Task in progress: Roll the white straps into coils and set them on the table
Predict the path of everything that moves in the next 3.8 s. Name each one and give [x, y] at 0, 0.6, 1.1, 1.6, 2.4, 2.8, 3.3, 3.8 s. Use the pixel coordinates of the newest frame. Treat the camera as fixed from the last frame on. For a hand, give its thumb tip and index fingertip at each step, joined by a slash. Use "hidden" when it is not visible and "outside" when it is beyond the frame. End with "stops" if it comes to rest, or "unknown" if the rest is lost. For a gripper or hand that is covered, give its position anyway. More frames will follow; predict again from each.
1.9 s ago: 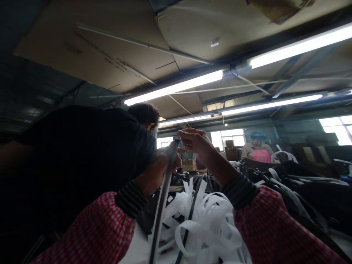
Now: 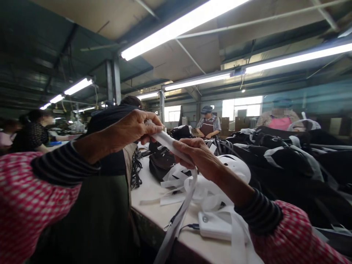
white-wrapped black strap with metal clasps: [173, 147] [166, 152] [163, 174] [162, 188] [150, 207] [152, 199] [151, 244] [129, 206]
left hand: [163, 129]/[162, 132] [162, 144]/[160, 147] [162, 181]/[158, 179] [163, 179]/[160, 196] [155, 205]/[158, 215] [159, 186]/[161, 189] [146, 243]/[147, 253] [136, 200]/[132, 217]
right hand: [173, 140]/[175, 154] [171, 148]/[176, 162] [165, 172]/[181, 179] [163, 181]/[175, 192] [162, 187]/[157, 186] [147, 214]/[140, 231] outside/[164, 238] [140, 207]/[135, 212]

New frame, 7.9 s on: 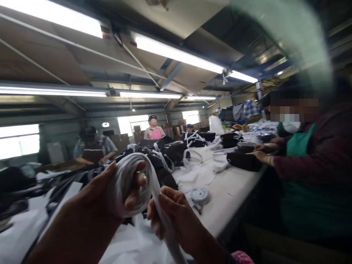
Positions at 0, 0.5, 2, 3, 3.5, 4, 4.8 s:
white-wrapped black strap with metal clasps: [134, 185] [128, 172] hidden hidden hidden hidden hidden
left hand: [118, 170]/[133, 167] [115, 156]/[134, 156] unknown
right hand: [159, 193]/[153, 208] [149, 214]/[155, 202] unknown

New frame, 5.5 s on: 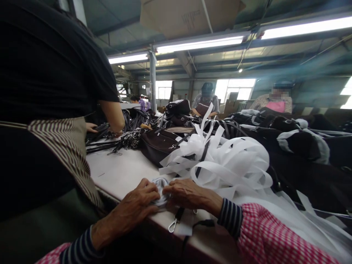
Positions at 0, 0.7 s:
left hand: [156, 207]/[160, 206] [161, 200]/[160, 198]
right hand: [170, 200]/[169, 198] [190, 188]/[185, 181]

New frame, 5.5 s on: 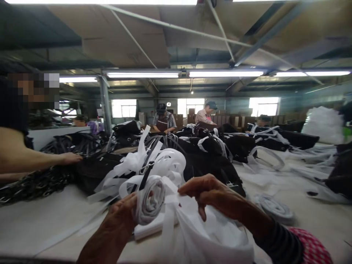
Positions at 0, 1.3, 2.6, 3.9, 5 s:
white-wrapped black strap with metal clasps: [152, 199] [204, 199] [267, 216] [257, 216] [256, 218]
left hand: [141, 192]/[147, 195] [210, 205]/[204, 206] [267, 233]/[263, 230] [262, 204]/[253, 207] [262, 203]/[256, 208]
right hand: [200, 204]/[182, 195] [208, 201]/[202, 202] [286, 244]/[281, 245] [262, 217]/[265, 220] [261, 216]/[265, 220]

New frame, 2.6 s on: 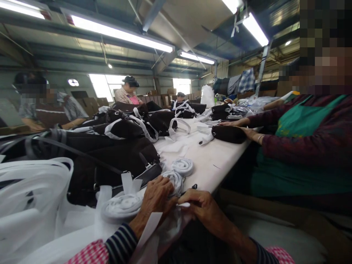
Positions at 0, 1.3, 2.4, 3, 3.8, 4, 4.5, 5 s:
white-wrapped black strap with metal clasps: [172, 183] [165, 190] [163, 194] [164, 194] [167, 196] [167, 197] [166, 200] [161, 186]
left hand: [175, 197]/[172, 196] [167, 176]/[163, 182] [165, 177]/[163, 184] unknown
right hand: [180, 205]/[178, 207] [170, 187]/[171, 188] [169, 187]/[170, 190] [165, 184]/[169, 189] [170, 198]/[174, 198] [168, 197]/[174, 200] [165, 184]/[171, 188] [160, 162]/[169, 170]

